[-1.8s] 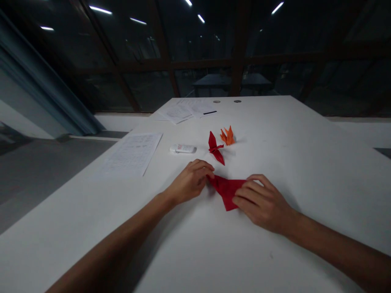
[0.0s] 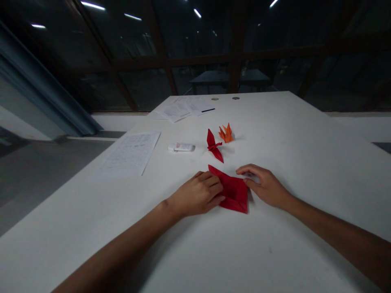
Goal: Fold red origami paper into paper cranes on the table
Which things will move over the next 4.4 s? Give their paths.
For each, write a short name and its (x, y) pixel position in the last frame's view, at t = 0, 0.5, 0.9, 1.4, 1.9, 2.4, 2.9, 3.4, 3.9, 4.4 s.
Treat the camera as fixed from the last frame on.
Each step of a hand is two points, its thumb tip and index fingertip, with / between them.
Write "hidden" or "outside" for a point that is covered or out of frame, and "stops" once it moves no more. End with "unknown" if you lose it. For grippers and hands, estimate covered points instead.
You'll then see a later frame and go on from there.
red origami paper: (231, 191) (231, 188) (232, 193) (227, 183) (223, 196) (222, 199) (224, 202) (221, 193) (220, 193) (224, 197)
left hand: (224, 199)/(220, 195) (218, 191)/(217, 194) (221, 191)/(223, 180) (218, 177)/(215, 174) (214, 179)/(212, 172) (216, 170)/(214, 170) (221, 174)/(218, 180) (218, 173)/(217, 165) (217, 182)/(217, 169) (213, 189)/(220, 178)
right hand: (247, 180)/(237, 175) (245, 176)/(239, 164) (237, 179)/(235, 180) (236, 181)/(235, 176) (233, 185)/(228, 183) (230, 191)/(229, 184) (233, 192)/(229, 185) (221, 214)/(215, 204) (225, 209)/(226, 212) (231, 198)/(229, 185)

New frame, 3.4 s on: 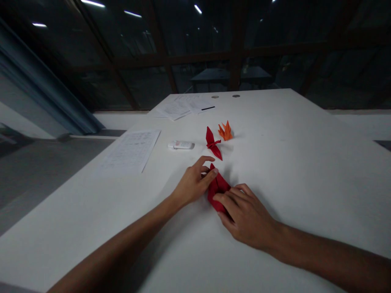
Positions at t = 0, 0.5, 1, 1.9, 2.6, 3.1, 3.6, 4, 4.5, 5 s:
red origami paper: (219, 191) (218, 192) (222, 196) (220, 198) (222, 198) (227, 192) (228, 194) (225, 185) (225, 190) (225, 184)
left hand: (216, 172)/(216, 163) (215, 181)/(215, 167) (211, 188)/(218, 177) (218, 207)/(220, 198) (221, 201)/(221, 196) (224, 201)/(223, 177) (224, 202)/(225, 171) (223, 192)/(225, 168) (216, 193)/(227, 183) (223, 194)/(222, 191)
right hand: (219, 212)/(212, 203) (223, 208)/(224, 211) (229, 197)/(228, 184) (224, 212)/(224, 203) (227, 200)/(226, 202) (233, 189)/(231, 187) (232, 190)/(233, 192) (237, 190)/(229, 190) (235, 195)/(231, 201) (231, 194)/(227, 194)

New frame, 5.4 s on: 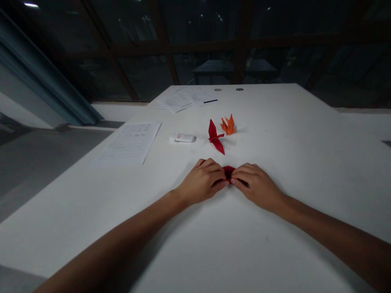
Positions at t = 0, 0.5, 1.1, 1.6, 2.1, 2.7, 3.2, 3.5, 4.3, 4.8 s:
red origami paper: (229, 174) (229, 174) (229, 176) (230, 177) (231, 178) (228, 173) (230, 163) (231, 166) (239, 198) (236, 175)
left hand: (228, 183)/(225, 182) (227, 180)/(229, 168) (227, 180)/(227, 176) (229, 184)/(230, 180) (228, 184)/(230, 180) (221, 173)/(220, 155) (237, 188)/(227, 162) (232, 180)/(230, 175) (225, 188)/(230, 187) (236, 178)/(227, 164)
right hand: (233, 180)/(231, 183) (234, 179)/(228, 166) (232, 182)/(229, 179) (233, 181)/(232, 179) (231, 185)/(229, 182) (239, 172)/(230, 170) (236, 171)/(237, 168) (235, 174)/(237, 171) (242, 185)/(241, 186) (237, 166)/(240, 174)

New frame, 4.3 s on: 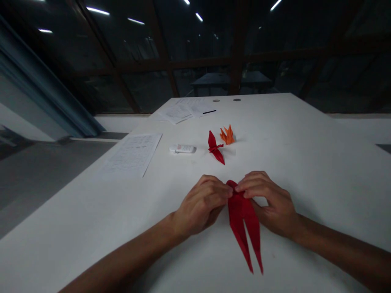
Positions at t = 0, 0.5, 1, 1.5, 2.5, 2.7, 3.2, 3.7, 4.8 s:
red origami paper: (242, 213) (238, 188) (237, 184) (239, 179) (248, 173) (242, 183) (238, 195) (232, 193) (231, 191)
left hand: (227, 203)/(232, 202) (238, 192)/(228, 176) (237, 190)/(228, 176) (239, 192)/(230, 178) (236, 191)/(233, 181) (229, 189)/(230, 168) (230, 192)/(237, 183) (228, 183)/(228, 183) (229, 194)/(224, 181)
right hand: (244, 199)/(243, 201) (238, 178)/(242, 187) (238, 179)/(238, 179) (241, 175)/(242, 175) (253, 161)/(253, 170) (246, 168)/(246, 176) (240, 179)/(237, 165) (238, 184)/(232, 172) (238, 189)/(237, 186)

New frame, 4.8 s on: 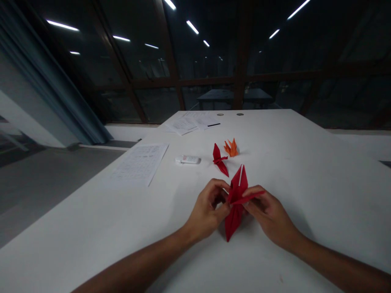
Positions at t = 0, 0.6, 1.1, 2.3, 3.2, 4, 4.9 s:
red origami paper: (236, 203) (237, 207) (235, 212) (237, 210) (239, 197) (237, 204) (242, 200)
left hand: (235, 206)/(230, 193) (236, 201)/(234, 194) (237, 196)/(233, 197) (234, 193)/(230, 181) (235, 200)/(236, 197) (235, 194)/(228, 183) (240, 210)/(242, 207)
right hand: (243, 201)/(243, 198) (243, 199)/(241, 191) (241, 201)/(237, 194) (241, 200)/(238, 184) (243, 199)/(236, 197) (242, 196)/(242, 194) (243, 199)/(243, 193)

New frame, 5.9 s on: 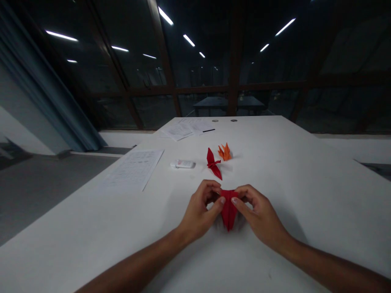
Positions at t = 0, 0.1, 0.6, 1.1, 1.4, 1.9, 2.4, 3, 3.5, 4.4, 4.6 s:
red origami paper: (229, 208) (230, 210) (229, 211) (227, 205) (223, 199) (230, 196) (228, 192) (230, 194) (229, 196) (233, 202) (233, 198)
left hand: (226, 199)/(221, 189) (227, 199)/(222, 187) (223, 198)/(225, 189) (223, 195)/(222, 197) (222, 194)/(221, 200) (223, 194)/(224, 199) (227, 200)/(222, 197) (230, 203)/(226, 200) (229, 205)/(226, 204) (233, 209)/(228, 209) (230, 205)/(229, 207)
right hand: (234, 198)/(232, 195) (233, 198)/(233, 188) (232, 196)/(230, 194) (232, 198)/(225, 196) (231, 204)/(225, 201) (234, 200)/(232, 207) (237, 198)/(238, 198) (233, 202)/(228, 199) (243, 190)/(239, 176) (243, 193)/(241, 192) (245, 194)/(240, 193)

